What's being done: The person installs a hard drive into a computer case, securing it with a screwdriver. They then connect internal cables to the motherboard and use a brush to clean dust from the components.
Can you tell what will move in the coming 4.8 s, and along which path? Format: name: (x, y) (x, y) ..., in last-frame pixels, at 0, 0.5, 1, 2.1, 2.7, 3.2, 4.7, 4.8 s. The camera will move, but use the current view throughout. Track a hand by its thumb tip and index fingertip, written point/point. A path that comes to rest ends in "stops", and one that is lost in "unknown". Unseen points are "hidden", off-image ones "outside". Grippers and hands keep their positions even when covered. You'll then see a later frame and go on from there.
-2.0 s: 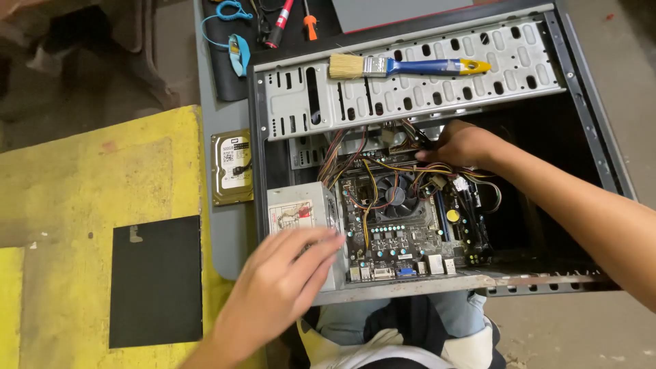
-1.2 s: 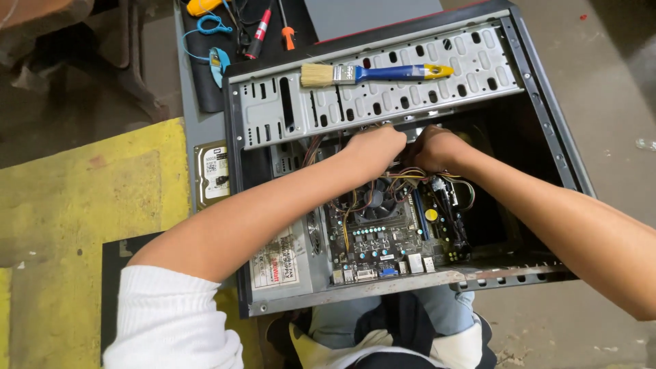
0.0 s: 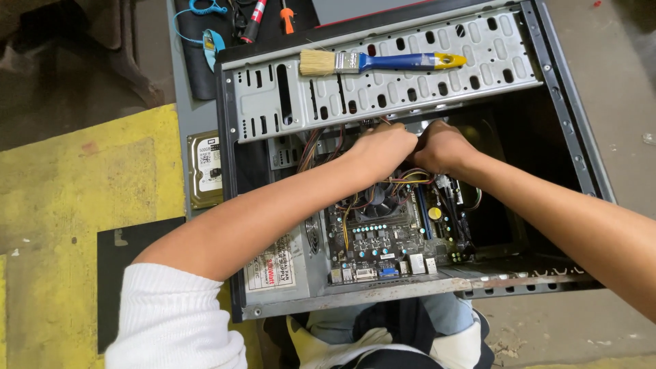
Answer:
left hand: (397, 152)/(400, 158) (391, 159)/(394, 153) (301, 228)/(314, 203) (156, 337)/(161, 321) (207, 271)/(207, 216) (270, 214)/(229, 171) (243, 201)/(239, 170) (244, 200)/(239, 167)
right hand: (414, 157)/(417, 155) (408, 157)/(413, 158) (455, 184)/(447, 167) (439, 227)/(432, 177) (480, 237)/(476, 209) (467, 251)/(486, 271) (396, 165)/(409, 162) (398, 166)/(411, 164)

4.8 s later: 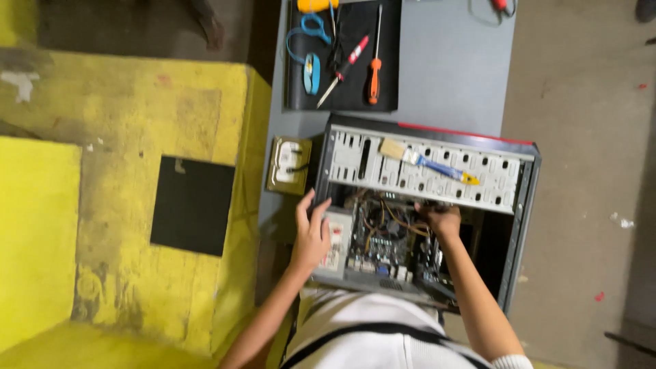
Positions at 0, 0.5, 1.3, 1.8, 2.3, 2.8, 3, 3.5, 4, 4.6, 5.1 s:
left hand: (326, 218)/(330, 201) (298, 205)/(297, 192) (332, 196)/(333, 197) (366, 223)/(367, 228) (371, 225)/(367, 210) (371, 224)/(370, 226) (371, 219)/(372, 219) (373, 222)/(376, 221) (371, 226)/(374, 225) (303, 222)/(311, 215) (279, 189)/(281, 181)
right hand: (415, 206)/(425, 206) (430, 210)/(440, 217) (444, 225)/(447, 230) (407, 207)/(430, 207) (404, 213)/(429, 205) (417, 207)/(430, 205) (418, 207)/(430, 205) (421, 203)/(432, 201) (410, 208)/(431, 205) (417, 205)/(431, 207) (448, 249)/(450, 250)

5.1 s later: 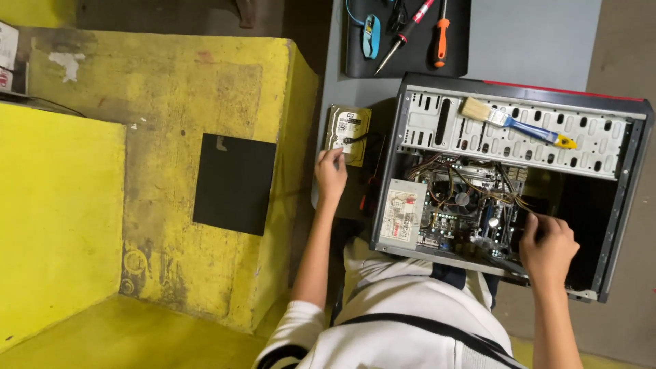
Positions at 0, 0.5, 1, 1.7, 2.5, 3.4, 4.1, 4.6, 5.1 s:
hard drive: (347, 135) (349, 134) (349, 134) (344, 134) (332, 146) (308, 149) (295, 192) (291, 202) (291, 197)
blue-handled paintbrush: (518, 124) (518, 124) (518, 124) (518, 124) (518, 124) (518, 124) (428, 78) (368, 92) (367, 96)
left hand: (340, 155)/(343, 148) (358, 144)/(342, 125) (365, 156)/(324, 139) (352, 161)/(316, 138) (322, 155)/(312, 152) (299, 166)/(292, 165) (284, 211)/(281, 204) (280, 221)/(279, 214) (280, 211)/(279, 211)
right hand: (533, 217)/(532, 219) (528, 237)/(524, 238) (517, 233)/(515, 235) (524, 233)/(524, 236) (517, 233)/(516, 237) (540, 158)/(554, 145) (454, 105)/(435, 85) (362, 106)/(367, 87) (362, 100)/(368, 95)

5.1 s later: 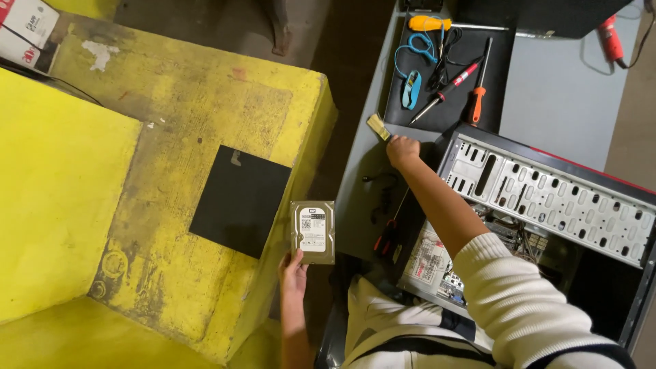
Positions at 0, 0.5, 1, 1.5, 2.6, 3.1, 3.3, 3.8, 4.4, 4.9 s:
hard drive: (313, 232) (328, 225) (438, 251) (529, 294) (552, 316) (509, 300) (502, 303) (530, 296) (516, 298) (495, 298)
left hand: (302, 246)/(299, 245) (317, 239)/(314, 235) (426, 278)/(412, 264) (506, 318)/(495, 299) (511, 294)/(502, 285) (491, 258)/(483, 264) (489, 267)/(491, 276) (495, 304)/(501, 343) (508, 239)/(504, 250) (506, 264)/(493, 263)
right hand: (393, 149)/(398, 145) (369, 165)/(376, 158) (490, 233)/(451, 219) (561, 297)/(551, 262) (558, 330)/(640, 291) (548, 324)/(570, 325) (526, 327)/(586, 310) (574, 292)/(573, 288) (506, 277)/(496, 291) (525, 279)/(514, 293)

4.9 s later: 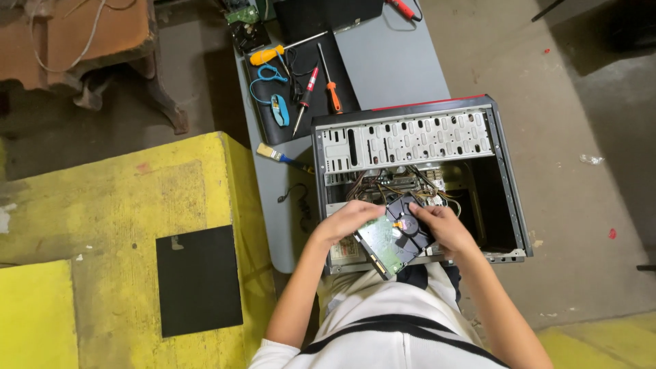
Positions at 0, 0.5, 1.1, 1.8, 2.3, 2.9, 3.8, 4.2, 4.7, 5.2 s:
hard drive: (397, 236) (413, 239) (411, 214) (429, 205) (460, 211) (466, 197) (467, 180) (463, 168) stops
left hand: (384, 205)/(386, 210) (441, 265)/(445, 256) (407, 198)/(411, 217) (399, 183)/(432, 199) (434, 214)/(425, 211) (440, 251)/(433, 254) (440, 275)/(433, 261) stops
right hand: (407, 208)/(409, 224) (420, 195)/(416, 210) (423, 182)/(400, 184) (430, 238)/(440, 216) (464, 231)/(477, 229) (468, 213)/(477, 210) (459, 188)/(472, 185) (452, 176)/(465, 168) (450, 170)/(458, 169) (449, 168)/(456, 169)

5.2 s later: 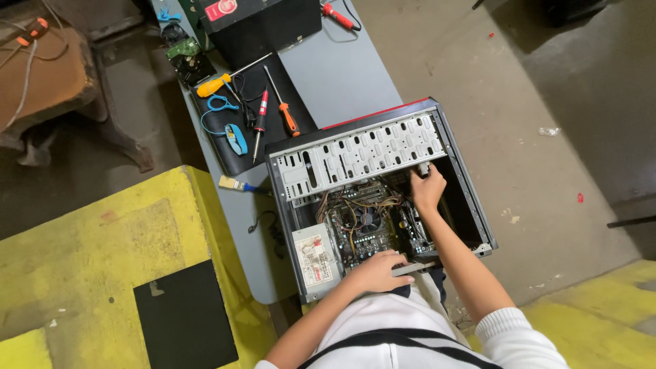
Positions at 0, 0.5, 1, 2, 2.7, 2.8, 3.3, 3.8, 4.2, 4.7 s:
red and black handled screwdriver: hidden (286, 262) (286, 262) (293, 255) (338, 269) (344, 263) (421, 224) (459, 221) (477, 213) (488, 163)
left hand: (413, 278)/(406, 268) (375, 256)/(375, 243) (266, 252)/(265, 251) (303, 255)/(292, 260) (339, 296)/(331, 287) (338, 291)/(331, 290) (277, 238)/(270, 231) (266, 243)/(276, 240) (272, 238)/(278, 238) (278, 232)/(279, 230)
right hand: (410, 170)/(418, 169) (409, 182)/(437, 172) (428, 208)/(432, 201) (407, 238)/(412, 249) (335, 281)/(320, 267) (349, 276)/(337, 266) (411, 232)/(404, 241) (444, 229)/(436, 237) (451, 222)/(462, 233) (470, 185)/(487, 189)

